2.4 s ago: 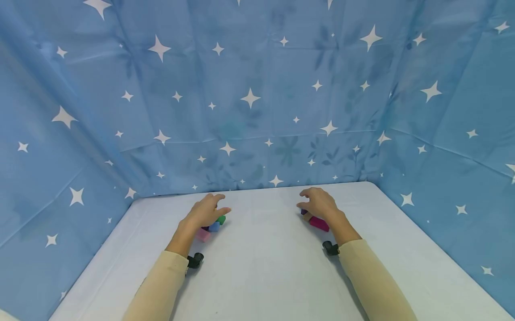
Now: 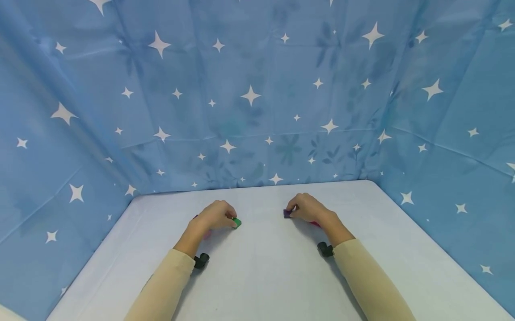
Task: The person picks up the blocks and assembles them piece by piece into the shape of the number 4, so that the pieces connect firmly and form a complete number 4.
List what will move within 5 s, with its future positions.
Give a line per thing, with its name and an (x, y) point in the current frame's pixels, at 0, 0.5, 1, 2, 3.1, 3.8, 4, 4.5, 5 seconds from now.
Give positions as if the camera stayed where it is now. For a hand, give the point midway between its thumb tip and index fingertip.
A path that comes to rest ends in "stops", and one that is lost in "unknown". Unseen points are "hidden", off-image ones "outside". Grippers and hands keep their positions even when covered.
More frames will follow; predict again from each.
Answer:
dark green square block: (237, 223) (239, 226) (246, 228) (255, 234) (262, 239) (265, 239) (265, 241) (265, 244) (264, 247)
dark purple square block: (287, 214) (287, 215) (282, 215) (276, 216) (272, 219) (268, 224) (267, 225) (265, 231) (265, 235)
left hand: (240, 224) (242, 226) (248, 229) (255, 235) (263, 240) (265, 240) (265, 241) (265, 246) (264, 248)
right hand: (294, 214) (292, 215) (286, 216) (281, 216) (277, 220) (273, 224) (272, 225) (271, 231) (270, 234)

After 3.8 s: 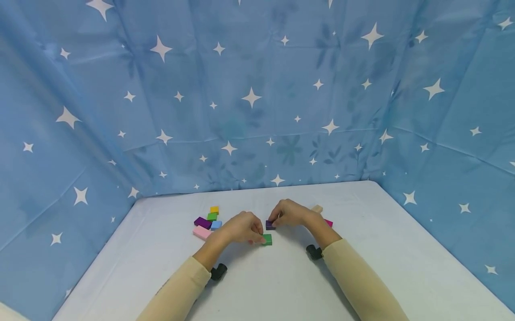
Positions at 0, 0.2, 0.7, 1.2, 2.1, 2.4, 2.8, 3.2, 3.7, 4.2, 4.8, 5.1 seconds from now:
dark purple square block: (270, 225) (269, 226) (267, 232) (267, 236) stops
left hand: (267, 241) (267, 243) (267, 247) (267, 249) (266, 249) (265, 249) (265, 249) (262, 245) (250, 223) (237, 210) (223, 205) (220, 208)
right hand: (275, 225) (274, 226) (273, 232) (272, 235) (271, 237) (271, 238) stops

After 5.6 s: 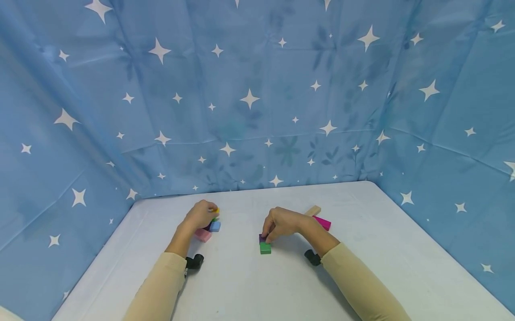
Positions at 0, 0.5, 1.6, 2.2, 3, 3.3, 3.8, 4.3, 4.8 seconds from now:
yellow square block: (216, 212) (224, 215) (237, 220) (246, 225) (254, 227) (256, 228) (257, 229) stops
left hand: (221, 213) (225, 214) (240, 220) (248, 225) (256, 228) (257, 228) (259, 229) (262, 229) (264, 231)

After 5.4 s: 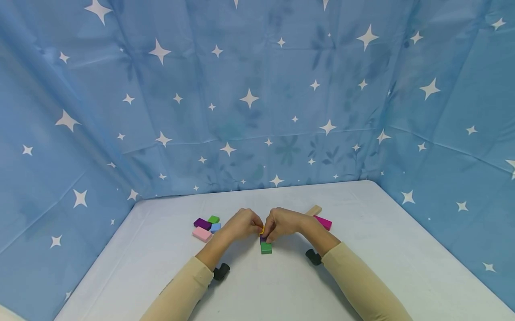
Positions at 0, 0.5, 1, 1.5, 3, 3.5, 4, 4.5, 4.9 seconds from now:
left hand: (267, 231) (267, 231) (266, 229) (268, 240) (270, 247) stops
right hand: (269, 242) (269, 242) (269, 242) (270, 239) (275, 243) (275, 243) (279, 229) (288, 212) (297, 206)

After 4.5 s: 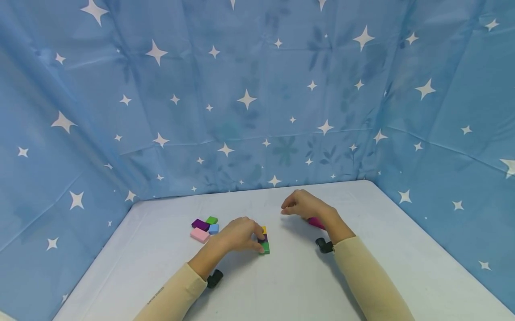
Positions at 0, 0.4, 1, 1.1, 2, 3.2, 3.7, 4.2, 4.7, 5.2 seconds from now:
long natural wood block: (310, 213) (310, 213) (310, 213) (310, 213) (309, 214) (294, 217) (284, 220) (281, 221) (281, 221) (272, 221)
right hand: (286, 212) (295, 206) (308, 209) (310, 211) (313, 212) (295, 219) (292, 224) (289, 224) (288, 224) (279, 222)

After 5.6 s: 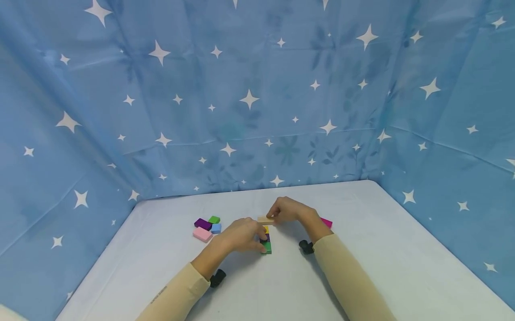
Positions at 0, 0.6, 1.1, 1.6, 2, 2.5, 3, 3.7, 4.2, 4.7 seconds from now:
left hand: (270, 248) (271, 248) (271, 248) (271, 248) (272, 243) (261, 219) (247, 199) (237, 207) (223, 208) (212, 216)

